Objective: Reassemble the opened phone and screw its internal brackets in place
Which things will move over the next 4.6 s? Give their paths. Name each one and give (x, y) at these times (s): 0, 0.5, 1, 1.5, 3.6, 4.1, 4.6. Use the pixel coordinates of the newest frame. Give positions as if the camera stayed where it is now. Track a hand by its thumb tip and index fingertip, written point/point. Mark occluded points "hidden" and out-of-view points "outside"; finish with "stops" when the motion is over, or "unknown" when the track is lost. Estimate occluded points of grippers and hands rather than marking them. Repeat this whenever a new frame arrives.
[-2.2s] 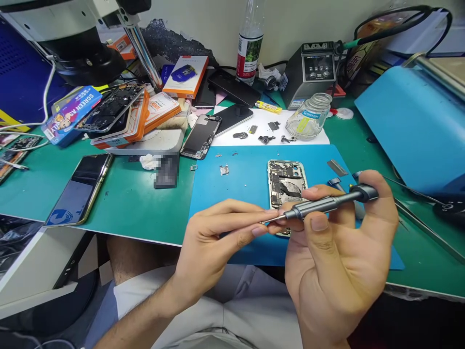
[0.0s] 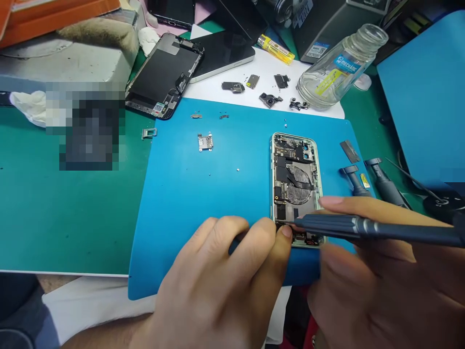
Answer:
silver precision screwdriver: hidden hidden (353, 220) (314, 152) (451, 216) (420, 229) (396, 229)
left hand: (274, 261)/(285, 234) (280, 250)/(286, 235) (281, 255)/(289, 230) (277, 263)/(269, 253) (269, 230)/(283, 221) (265, 234)/(282, 218) (270, 231)/(282, 215)

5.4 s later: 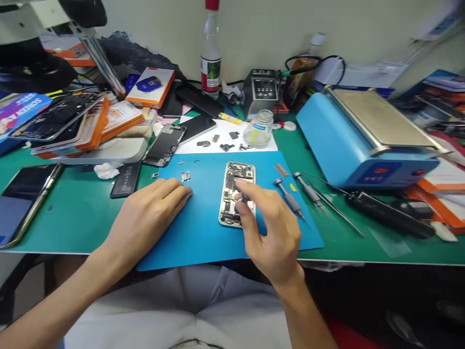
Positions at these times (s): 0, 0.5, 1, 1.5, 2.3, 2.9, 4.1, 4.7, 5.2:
silver precision screwdriver: (243, 192) (326, 191) hidden hidden hidden hidden (338, 195) stops
gray precision screwdriver with black cap: (289, 199) (289, 199) (301, 193) (314, 187) (253, 191) (251, 191) (277, 213) hidden hidden
left hand: (191, 194)/(191, 198) (183, 186)/(174, 209) (189, 198)/(197, 209) (172, 185)/(166, 217) (195, 202)/(196, 197) (195, 203)/(194, 196) (219, 223)/(222, 230) (217, 221)/(221, 228) (159, 199)/(159, 207)
right hand: (249, 205)/(249, 177) (310, 185)/(310, 180) (290, 198)/(295, 188) (301, 183)/(310, 184) (228, 185)/(255, 159) (223, 187)/(251, 160) (234, 209)/(240, 205) unknown

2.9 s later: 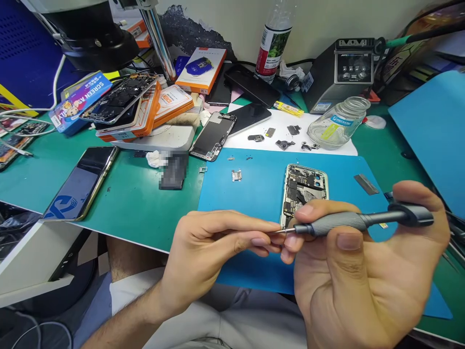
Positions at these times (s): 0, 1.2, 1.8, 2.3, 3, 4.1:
gray precision screwdriver with black cap: (349, 222) (377, 256) hidden hidden (394, 259) (446, 257)
left hand: (274, 230)/(282, 225) (288, 253)/(284, 258) (287, 251)/(283, 256) (223, 213)/(218, 221) (244, 160)/(240, 160) (277, 151)/(267, 140)
right hand: (331, 219)/(401, 186) (313, 240)/(317, 232) unknown

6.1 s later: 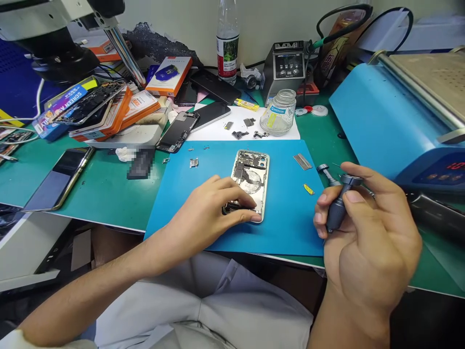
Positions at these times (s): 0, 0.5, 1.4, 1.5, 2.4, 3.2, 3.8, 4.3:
gray precision screwdriver with black cap: (338, 208) (335, 205) hidden hidden (265, 195) stops
small black speaker module: (236, 207) (254, 213) hidden hidden hidden hidden hidden hidden
left hand: (257, 215)/(255, 211) (252, 216)/(255, 217) (244, 234)/(254, 214) (244, 233)/(252, 215) (245, 229)/(253, 216) (242, 221)/(252, 216) stops

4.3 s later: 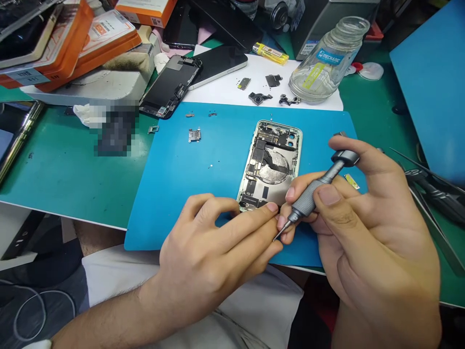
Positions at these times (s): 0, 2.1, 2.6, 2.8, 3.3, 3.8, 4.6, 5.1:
gray precision screwdriver with black cap: (312, 195) hidden hidden hidden (324, 159) (238, 142) (293, 164) (295, 166)
left hand: (273, 229)/(281, 219) (261, 234)/(280, 218) (264, 236)/(279, 214) (262, 236)/(279, 214) (260, 254)/(281, 219) (160, 214)/(171, 229) (227, 195)/(248, 186) (225, 199)/(249, 180)

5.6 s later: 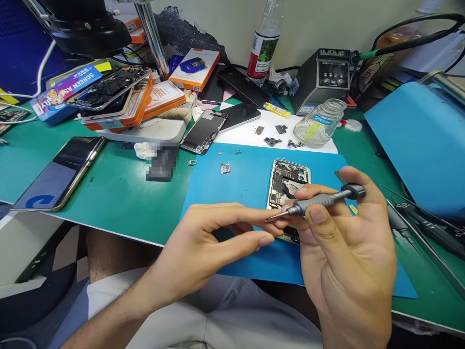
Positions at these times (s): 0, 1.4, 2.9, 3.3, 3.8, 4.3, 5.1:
gray precision screwdriver with black cap: (317, 203) (406, 223) (371, 232) (360, 225) (344, 190) (345, 199) (337, 196)
left hand: (271, 232)/(289, 215) (282, 251)/(298, 229) (229, 201)/(232, 194) (244, 197)/(243, 205) (262, 170)/(244, 195) (266, 186)/(265, 196) (267, 196)/(267, 199)
right hand: (310, 200)/(341, 169) (357, 219)/outside (341, 225)/(417, 210) (306, 233)/(406, 205) (337, 188)/(385, 157) (306, 193)/(393, 174) (312, 191)/(377, 171)

